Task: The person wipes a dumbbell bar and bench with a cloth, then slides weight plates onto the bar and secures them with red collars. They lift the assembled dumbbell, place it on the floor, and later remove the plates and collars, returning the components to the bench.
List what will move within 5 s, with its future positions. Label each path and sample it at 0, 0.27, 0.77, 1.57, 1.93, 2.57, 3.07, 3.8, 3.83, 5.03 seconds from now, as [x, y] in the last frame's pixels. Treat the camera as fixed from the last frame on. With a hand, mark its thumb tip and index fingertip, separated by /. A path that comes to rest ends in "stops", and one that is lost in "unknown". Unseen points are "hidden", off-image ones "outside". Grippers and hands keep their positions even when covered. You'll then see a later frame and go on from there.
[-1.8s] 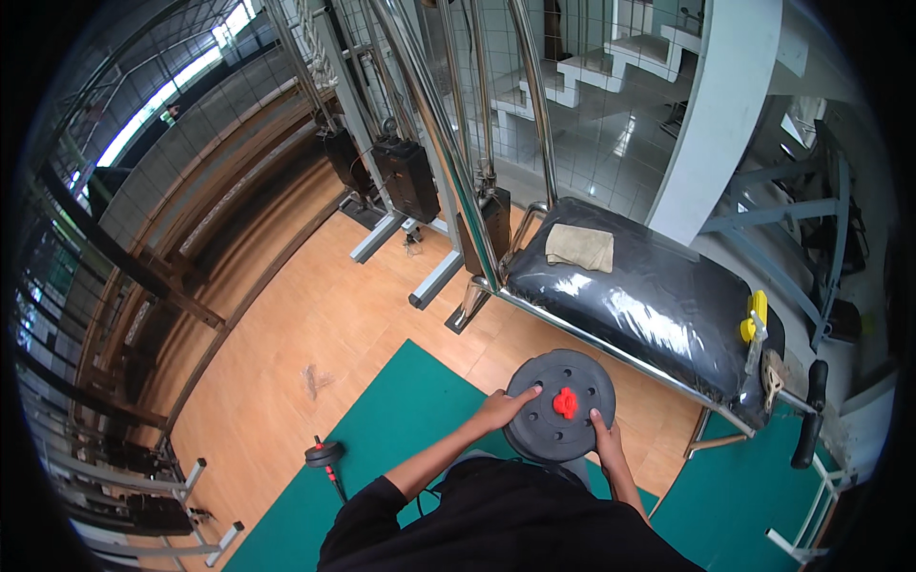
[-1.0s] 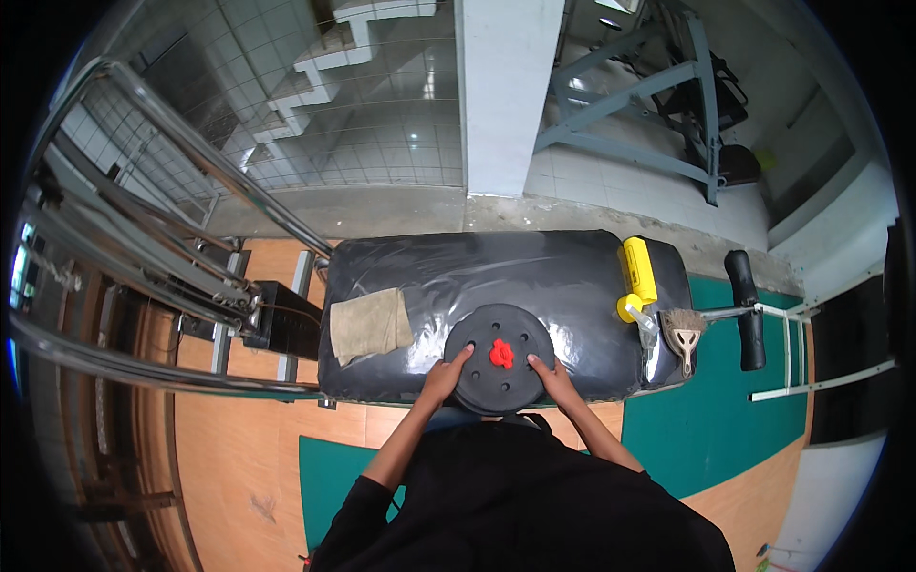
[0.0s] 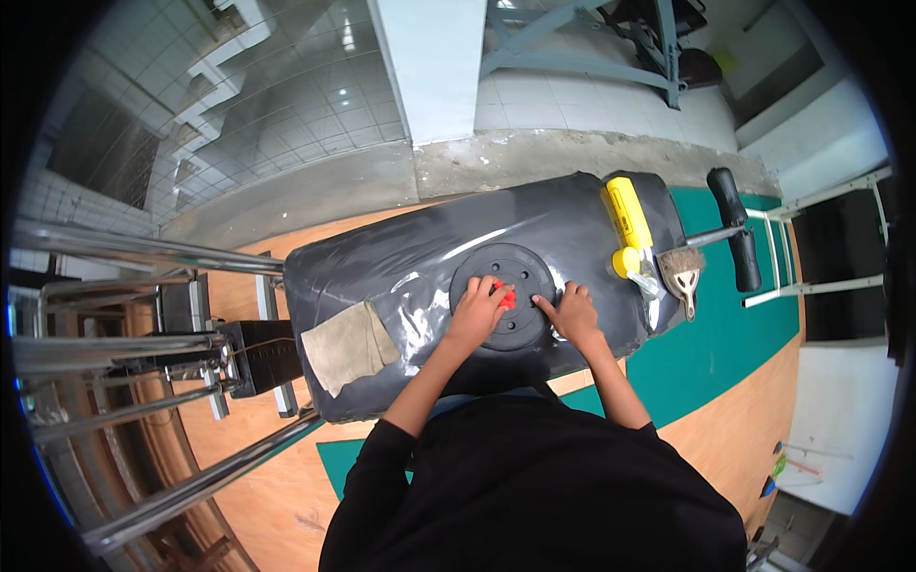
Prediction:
red star-shaped collar: [504, 296] [423, 305] [393, 497] [388, 381] [400, 388] [360, 377] [419, 326] [453, 318] [462, 319] [588, 247]
beige cloth: [349, 347] [349, 347] [351, 344] [375, 338] [431, 371] [427, 343] [504, 342] [501, 327] [511, 327] [607, 354]
left hand: [508, 310]/[510, 281] [433, 312]/[425, 295] [386, 492]/[392, 488] [404, 373]/[390, 367] [419, 381]/[400, 377] [350, 373]/[359, 355] [402, 321]/[413, 299] [439, 307]/[454, 291] [449, 309]/[461, 292] [580, 258]/[574, 233]
right hand: [535, 300]/[572, 289] [478, 306]/[491, 281] [338, 339]/[323, 312] [420, 346]/[411, 339] [443, 354]/[419, 342] [407, 333]/[399, 314] [496, 339]/[476, 303] [513, 349]/[494, 317] [515, 345]/[502, 311] [600, 338]/[584, 335]

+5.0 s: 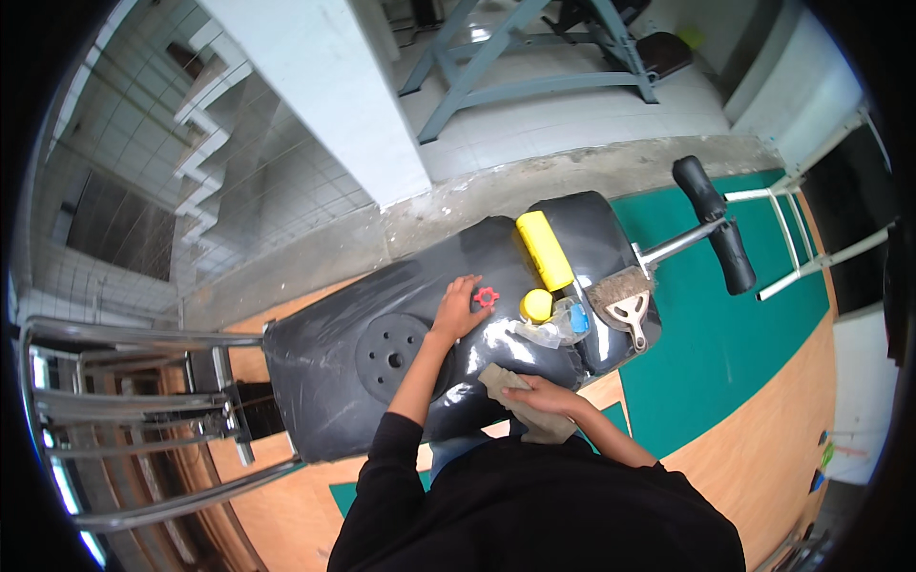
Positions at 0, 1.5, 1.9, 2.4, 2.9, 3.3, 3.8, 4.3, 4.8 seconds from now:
larger dark gray weight plate: [396, 359] [417, 349] [422, 354] [435, 399] [514, 401] [470, 379] [438, 360] stops
smaller dark gray weight plate: hidden hidden hidden [429, 343] [427, 355] [388, 357] [366, 350] [359, 351] [358, 356]
beige cloth: [525, 402] [323, 389] stops
clear spray bottle: [554, 327] [554, 327] [554, 327] [554, 327] [554, 327] [554, 327] [554, 327] [556, 331] [578, 372]
left hand: [489, 307]/[479, 282] [391, 362]/[373, 347] [415, 358]/[384, 344] [423, 402]/[403, 391] [469, 396]/[464, 339] [417, 400]/[423, 343] [399, 389]/[399, 331] [405, 378]/[386, 336] [426, 405]/[381, 391]
right hand: [502, 389]/[497, 385] [463, 376]/[479, 375] [453, 360]/[487, 357] [454, 398]/[479, 395] [538, 406]/[554, 413] [498, 380]/[520, 383] [518, 362]/[557, 351] [551, 332]/[562, 305] [559, 348]/[566, 324]

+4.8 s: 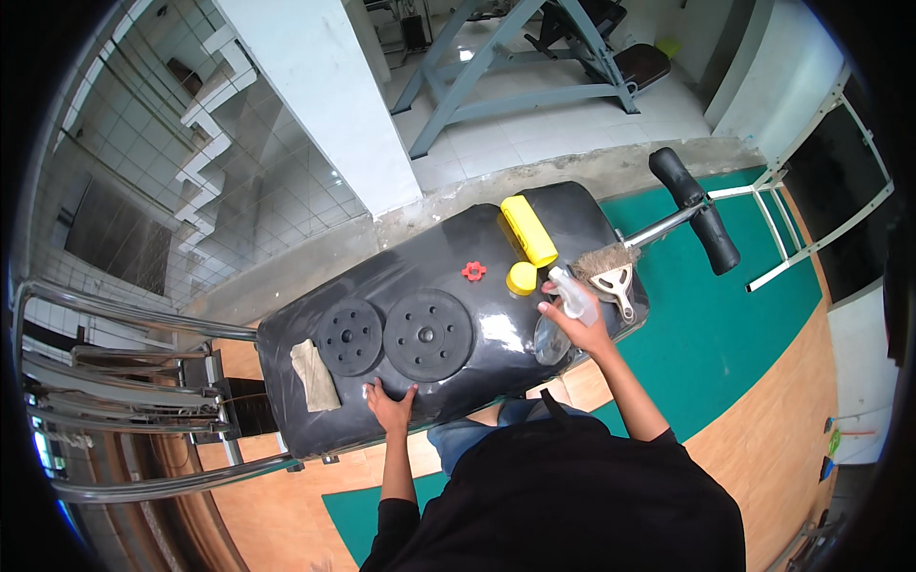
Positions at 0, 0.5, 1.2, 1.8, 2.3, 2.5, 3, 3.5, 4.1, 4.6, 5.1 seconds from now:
beige cloth: [313, 375] [313, 375] [313, 375] [313, 375] [313, 375] [313, 375] [311, 370] [338, 359] [443, 304] [441, 308] [433, 300]
clear spray bottle: [563, 313] [523, 348] [534, 363] [581, 307] [542, 301] [544, 300] [560, 304] stops
right hand: [545, 306]/[550, 284] [485, 331]/[503, 333] [497, 354]/[516, 354] [564, 305]/[564, 286] [528, 304]/[529, 285] [528, 307]/[549, 272] [460, 379]/[468, 365] [356, 359]/[365, 340] [440, 309]/[443, 285] [452, 316]/[439, 303] [445, 309]/[431, 294]

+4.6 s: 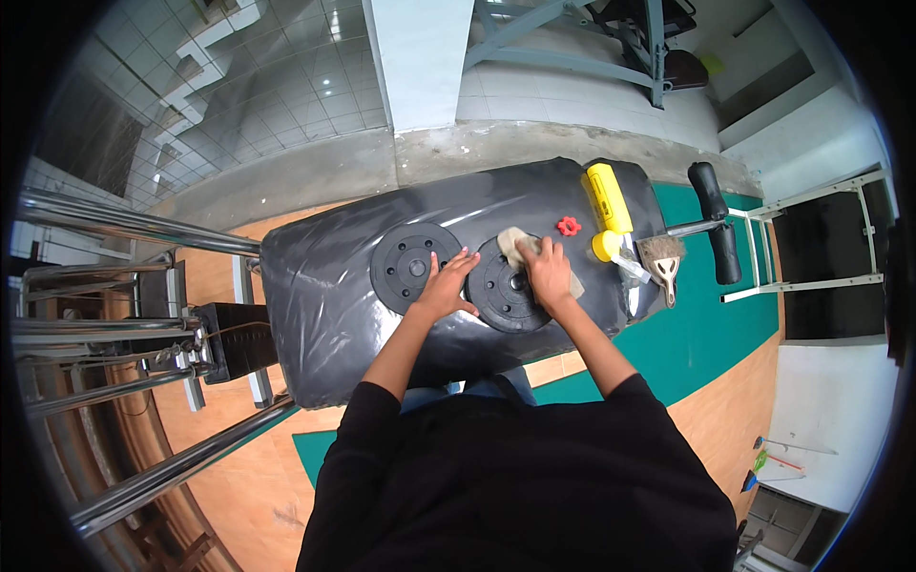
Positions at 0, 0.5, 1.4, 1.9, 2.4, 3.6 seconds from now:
beige cloth: [532, 256] [525, 246] [524, 258] [537, 316] [555, 263] [515, 335]
left hand: [474, 317]/[476, 255] [476, 317]/[461, 238] [480, 318]/[476, 253] stops
right hand: [530, 264]/[517, 248] [523, 256]/[511, 236] [526, 269]/[510, 250] [547, 336]/[538, 310] [548, 259]/[535, 240] [514, 320]/[513, 301]

